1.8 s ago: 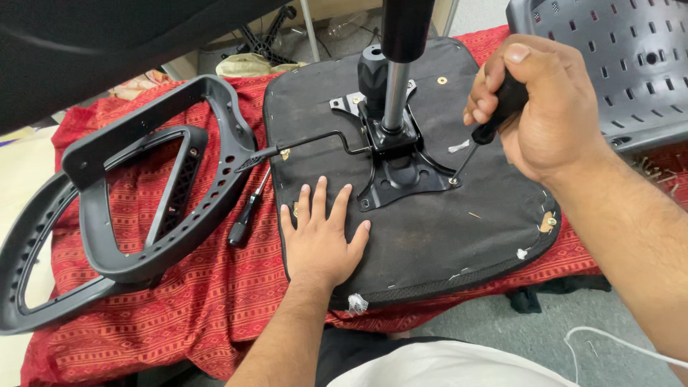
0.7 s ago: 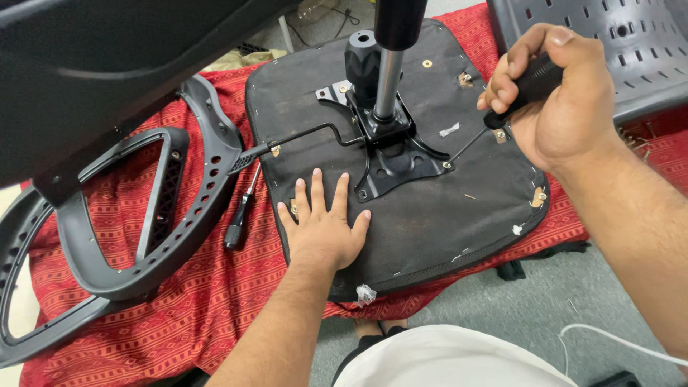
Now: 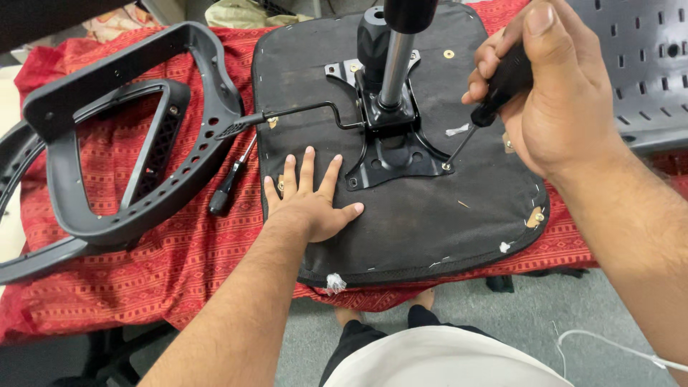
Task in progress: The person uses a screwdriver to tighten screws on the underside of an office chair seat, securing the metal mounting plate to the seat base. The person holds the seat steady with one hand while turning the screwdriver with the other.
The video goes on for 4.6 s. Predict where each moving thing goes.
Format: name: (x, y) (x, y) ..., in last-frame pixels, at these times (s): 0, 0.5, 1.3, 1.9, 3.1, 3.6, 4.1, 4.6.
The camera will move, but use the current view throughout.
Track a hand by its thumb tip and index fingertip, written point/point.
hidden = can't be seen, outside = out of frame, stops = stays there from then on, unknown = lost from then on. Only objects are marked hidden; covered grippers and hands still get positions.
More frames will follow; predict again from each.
black-handled screwdriver: (495, 100) (487, 100) (474, 98) (487, 98) (499, 91) (495, 86) (491, 93) (502, 111)
right hand: (554, 22)/(513, 67) (527, 24)/(488, 61) (507, 24)/(486, 60) (536, 23)/(495, 60) (555, 3)/(513, 52) outside/(527, 48) (558, 11)/(530, 44) (614, 29)/(542, 95)

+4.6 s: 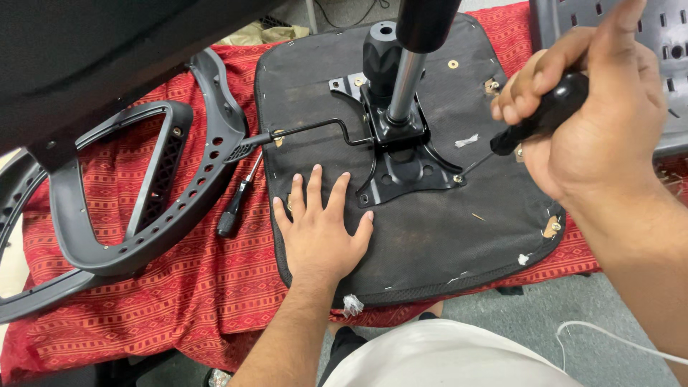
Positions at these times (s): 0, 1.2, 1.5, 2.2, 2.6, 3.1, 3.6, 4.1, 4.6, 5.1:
black-handled screwdriver: (518, 132) (511, 118) (513, 102) (515, 111) (492, 110) (508, 137) (513, 143) (531, 137) (523, 130) (539, 133)
right hand: (639, 50)/(560, 114) (566, 35)/(530, 81) (571, 4)/(545, 54) (562, 20)/(547, 56) (528, 31)/(510, 39) (543, 46)/(519, 91) (549, 73)/(502, 109) (566, 42)/(536, 71) (569, 43)/(545, 77) (623, 25)/(567, 77)

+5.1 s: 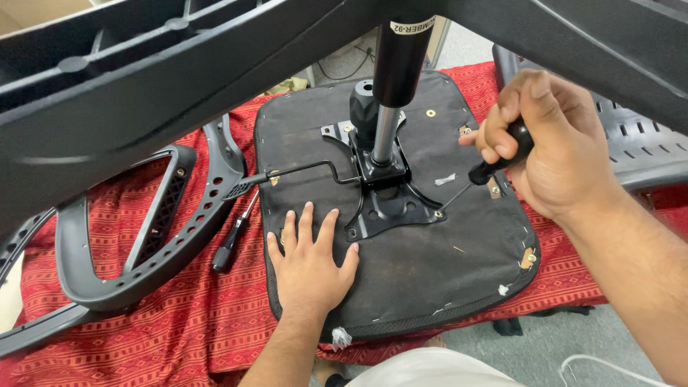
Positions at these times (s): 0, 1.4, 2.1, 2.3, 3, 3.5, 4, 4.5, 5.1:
black-handled screwdriver: (491, 166) (474, 164) (453, 162) (464, 165) (497, 161) (505, 160) (488, 155) (469, 162) (489, 144)
right hand: (542, 83)/(510, 121) (510, 103)/(480, 133) (468, 84)/(449, 123) (480, 93)/(462, 135) (569, 87)/(527, 131) (581, 80)/(546, 134) (509, 78)/(508, 78) (488, 107)/(478, 125) (523, 62)/(508, 103)

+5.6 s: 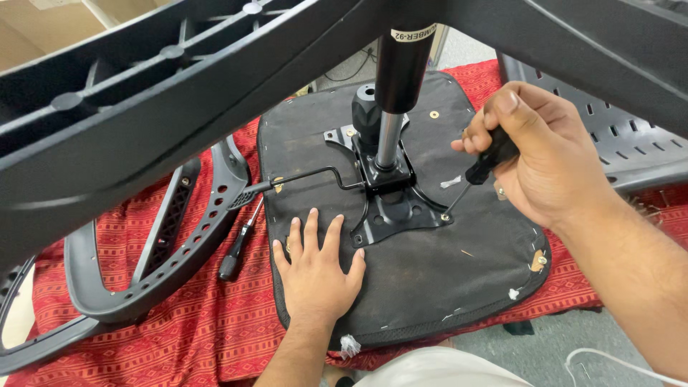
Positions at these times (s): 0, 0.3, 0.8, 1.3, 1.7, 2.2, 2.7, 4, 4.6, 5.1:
black-handled screwdriver: (487, 162) (482, 177) (481, 163) (506, 178) (493, 178) (498, 168) (494, 166) (487, 173) (475, 167) (479, 170)
right hand: (505, 98)/(495, 126) (509, 126)/(491, 147) (514, 88)/(480, 127) (599, 94)/(541, 157) (533, 122)/(513, 143) (538, 105)/(526, 117) (569, 121)/(525, 142) (543, 95)/(512, 153) (489, 101)/(491, 118) (499, 118)/(482, 136)

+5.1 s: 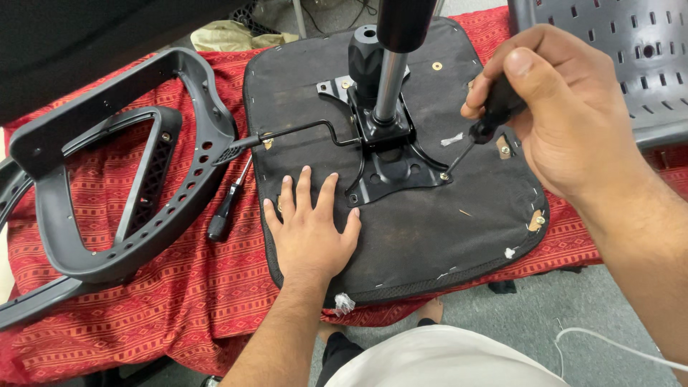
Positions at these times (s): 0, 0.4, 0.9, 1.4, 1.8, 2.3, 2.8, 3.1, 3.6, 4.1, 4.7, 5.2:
black-handled screwdriver: (490, 120) (511, 123) (514, 118) (474, 135) (485, 126) (499, 115) (478, 125) (471, 137) (493, 123) (507, 129) (490, 115) (501, 128)
right hand: (518, 57)/(495, 82) (556, 63)/(545, 69) (581, 42)/(539, 86) (495, 81)/(467, 112) (524, 30)/(485, 83) (544, 20)/(520, 66) (524, 55)/(483, 86) (482, 65)/(465, 124) (529, 60)/(507, 77) (541, 68)/(523, 119) (509, 33)/(495, 76) (539, 60)/(512, 112)

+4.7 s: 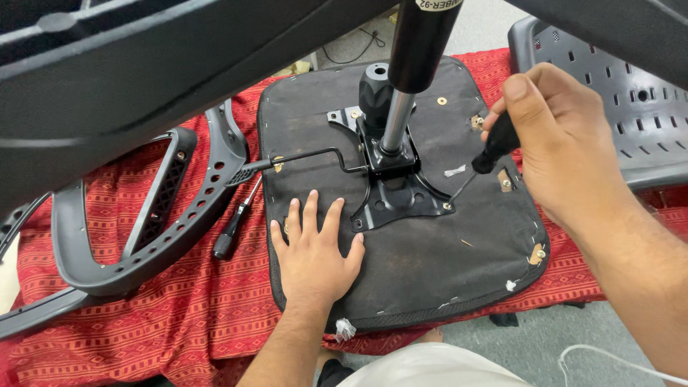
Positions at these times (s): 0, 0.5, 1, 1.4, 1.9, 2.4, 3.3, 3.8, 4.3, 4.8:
black-handled screwdriver: (492, 151) (503, 162) (495, 156) (491, 145) (497, 159) (495, 146) (480, 156) (502, 142) (486, 155) (494, 157)
right hand: (510, 79)/(497, 114) (538, 103)/(513, 148) (523, 84)/(514, 106) (533, 68)/(498, 97) (537, 92)/(535, 116) (553, 55)/(508, 100) (496, 91)/(481, 121) (524, 55)/(506, 87) (520, 86)/(491, 122) (511, 79)/(502, 138)

